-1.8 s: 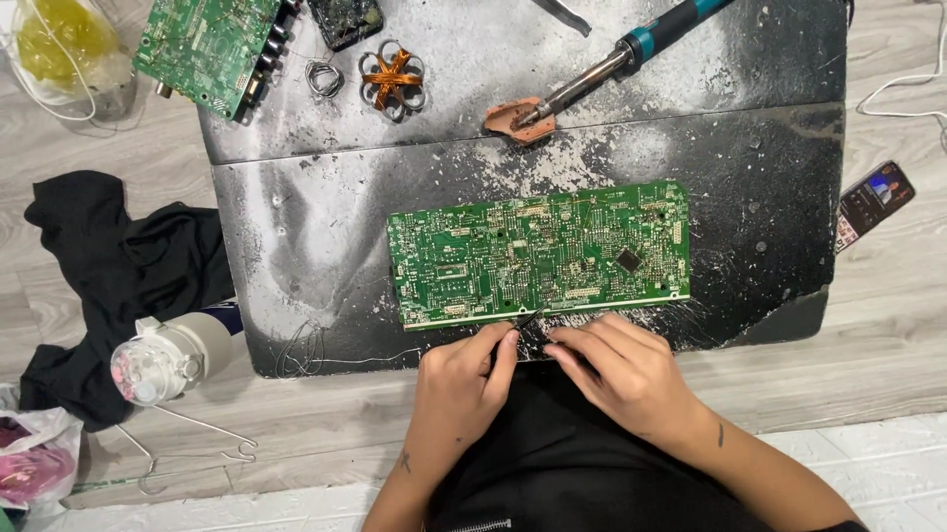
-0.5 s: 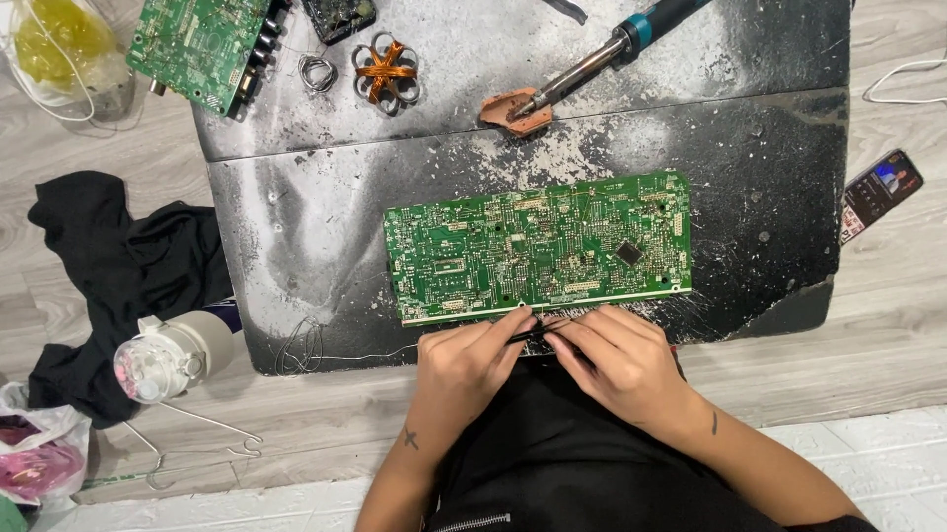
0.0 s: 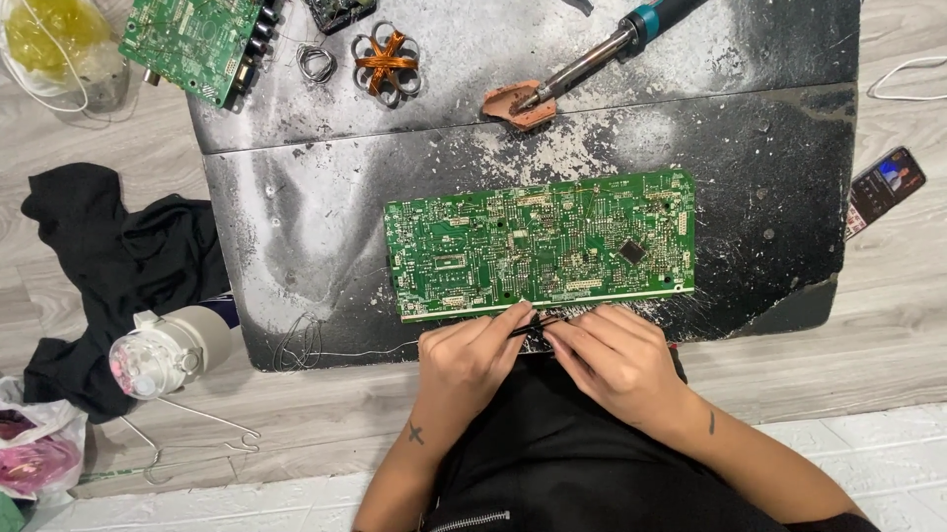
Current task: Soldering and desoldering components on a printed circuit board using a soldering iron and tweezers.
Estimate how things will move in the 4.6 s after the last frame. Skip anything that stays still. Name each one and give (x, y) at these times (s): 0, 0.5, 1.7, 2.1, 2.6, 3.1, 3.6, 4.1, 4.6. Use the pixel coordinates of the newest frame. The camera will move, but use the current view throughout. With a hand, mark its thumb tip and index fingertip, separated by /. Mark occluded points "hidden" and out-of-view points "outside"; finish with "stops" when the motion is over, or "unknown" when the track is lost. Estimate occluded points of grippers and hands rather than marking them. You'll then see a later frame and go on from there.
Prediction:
black tweezers: (524, 330) (522, 329) (529, 321) (531, 319) (574, 327) (577, 323) (549, 322) (508, 331) (520, 296)
left hand: (523, 318)/(528, 310) (530, 315)/(532, 308) (534, 317)/(534, 301) (543, 321)/(536, 301) (581, 315)/(586, 297) (577, 311)/(586, 301) (551, 320)/(553, 298) (541, 327)/(493, 343) (527, 329)/(491, 281)
right hand: (553, 331)/(549, 333) (587, 338)/(582, 332) (733, 283)/(729, 281) (740, 289)/(730, 277) (738, 295)/(711, 276) (740, 312)/(726, 310) (586, 296)/(593, 278) (568, 295)/(572, 295) (554, 298)/(560, 293)

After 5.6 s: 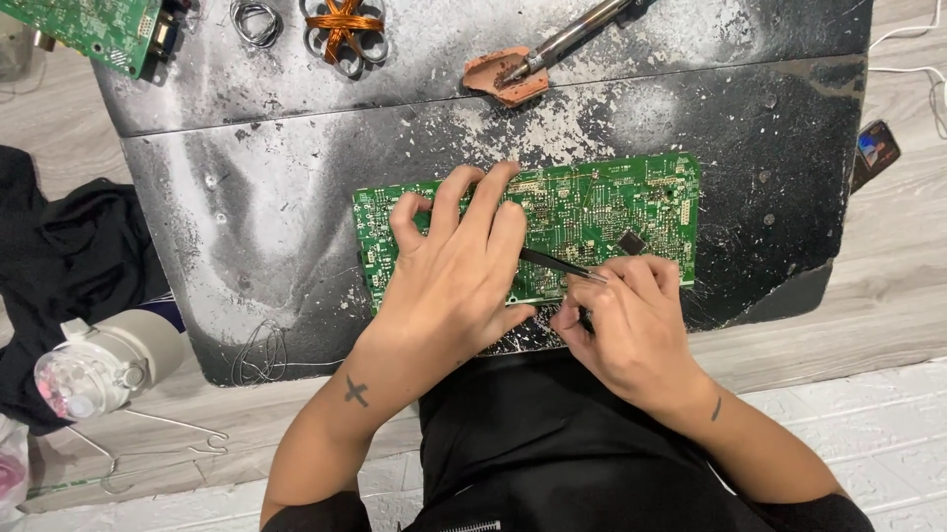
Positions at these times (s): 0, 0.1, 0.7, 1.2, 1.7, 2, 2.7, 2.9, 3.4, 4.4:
long green circuit board: (527, 233) (527, 233) (529, 233) (531, 229) (501, 232) (471, 237) (454, 229) (449, 224) (448, 211) (444, 198)
black tweezers: (545, 260) (545, 260) (540, 258) (539, 260) (502, 261) (465, 265) (440, 256) (440, 248) (449, 238) (465, 235)
left hand: (523, 317)/(502, 239) (524, 315)/(504, 239) (525, 314)/(503, 242) (531, 313)/(506, 241) (504, 316)/(473, 239) (473, 322)/(438, 246) (446, 314)/(417, 234) (431, 307)/(410, 220) (418, 296)/(420, 200) (402, 269)/(436, 189)
right hand: (573, 286)/(579, 300) (575, 284)/(580, 294) (626, 292)/(639, 289) (685, 295)/(691, 299) (649, 308)/(658, 285) (623, 299)/(643, 308) (623, 287)/(583, 283) (612, 291)/(574, 286) (604, 292)/(565, 293) (606, 293)/(592, 281)

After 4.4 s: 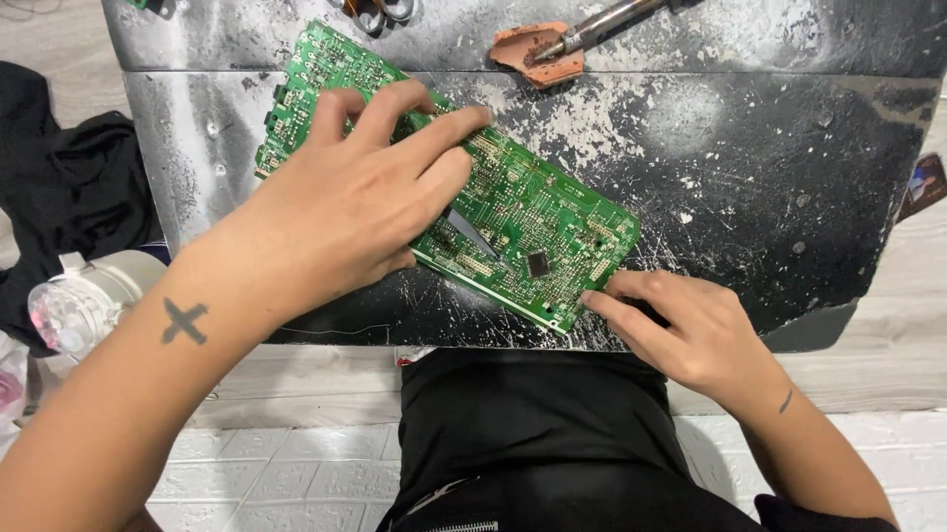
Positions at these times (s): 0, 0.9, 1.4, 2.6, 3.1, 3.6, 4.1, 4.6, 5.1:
long green circuit board: (447, 180) (433, 191) (433, 191) (420, 204) (412, 251) (471, 216) (503, 137) (472, 148) (472, 148)
black tweezers: (462, 225) (516, 453) (351, 355) (256, 259) (248, 244) (319, 154) (360, 9) (301, 75) (271, 341)
teal-handled soldering iron: (633, 9) (633, 9) (633, 9) (814, 21) (846, 67) (875, 68) (897, 73) (693, 199) (609, 265)
left hand: (392, 252)/(435, 172) (520, 466)/(515, 457) (382, 325)/(354, 370) (345, 259)/(289, 302) (328, 268)/(280, 284) (388, 208)/(349, 201) (410, 112)/(375, 98) (321, 101)/(287, 128) (231, 357)/(271, 345)
right hand: (605, 306)/(592, 293) (606, 465)/(587, 413) (793, 173)/(766, 157) outside/(871, 17) outside/(882, 37) outside/(913, 48) outside (791, 158)/(747, 154) (689, 248)/(666, 238)

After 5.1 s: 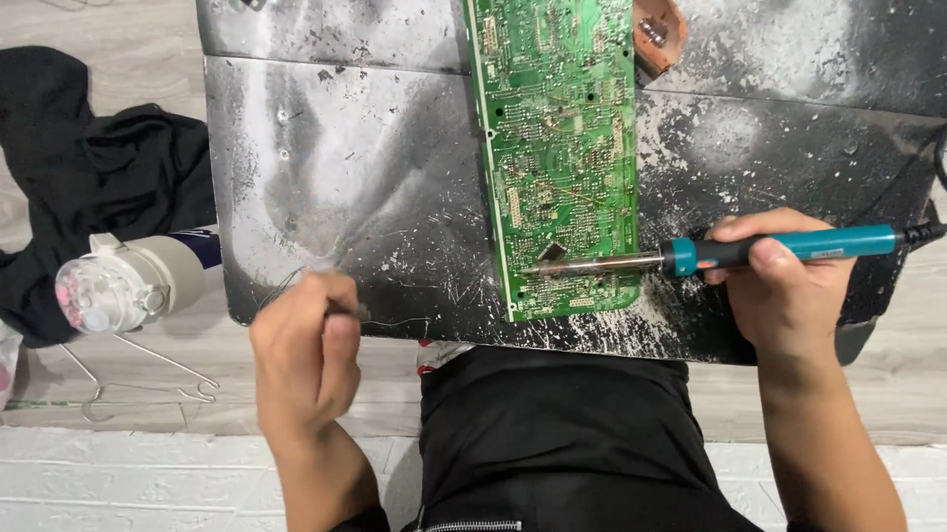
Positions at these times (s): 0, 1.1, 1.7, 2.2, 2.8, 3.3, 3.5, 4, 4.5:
black tweezers: (355, 310) (222, 331) (302, 204) (346, 170) (347, 176) (347, 176) (347, 176) (347, 176) (356, 238)
left hand: (336, 314)/(355, 314) (232, 325)/(258, 323) (293, 211)/(307, 189) (334, 188)/(339, 148) (455, 262)/(456, 247) (474, 287)/(466, 254) (494, 298)/(483, 262) (371, 257)/(342, 233) (369, 253)/(377, 260)
right hand: (755, 245)/(726, 239) (747, 242)/(719, 236) (743, 244)/(717, 237) (744, 254)/(717, 237) stops

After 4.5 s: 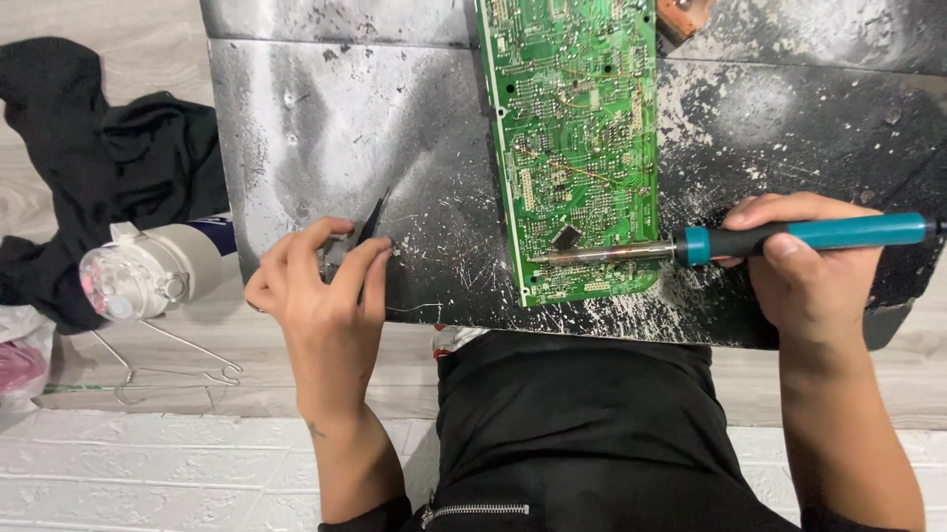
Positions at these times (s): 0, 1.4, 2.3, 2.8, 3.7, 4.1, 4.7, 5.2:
long green circuit board: (570, 126) (570, 126) (554, 149) (538, 183) (595, 151) (637, 112) (634, 112) (630, 116)
teal-handled soldering iron: (691, 247) (693, 246) (715, 252) (734, 252) (756, 242) (755, 226) (697, 252) (696, 251)
left hand: (381, 243)/(389, 251) (529, 309)/(501, 259) (510, 324)/(495, 282) (473, 364)/(478, 323) (481, 325)/(498, 286) (518, 289)/(524, 252) (520, 289)/(520, 258) (517, 286)/(513, 263)
right hand: (771, 242)/(739, 222) (773, 241)/(741, 222) (802, 249)/(763, 229) (830, 250)/(780, 232) (855, 244)/(799, 224) (848, 230)/(811, 213) (779, 257)/(745, 240) (773, 257)/(744, 239)

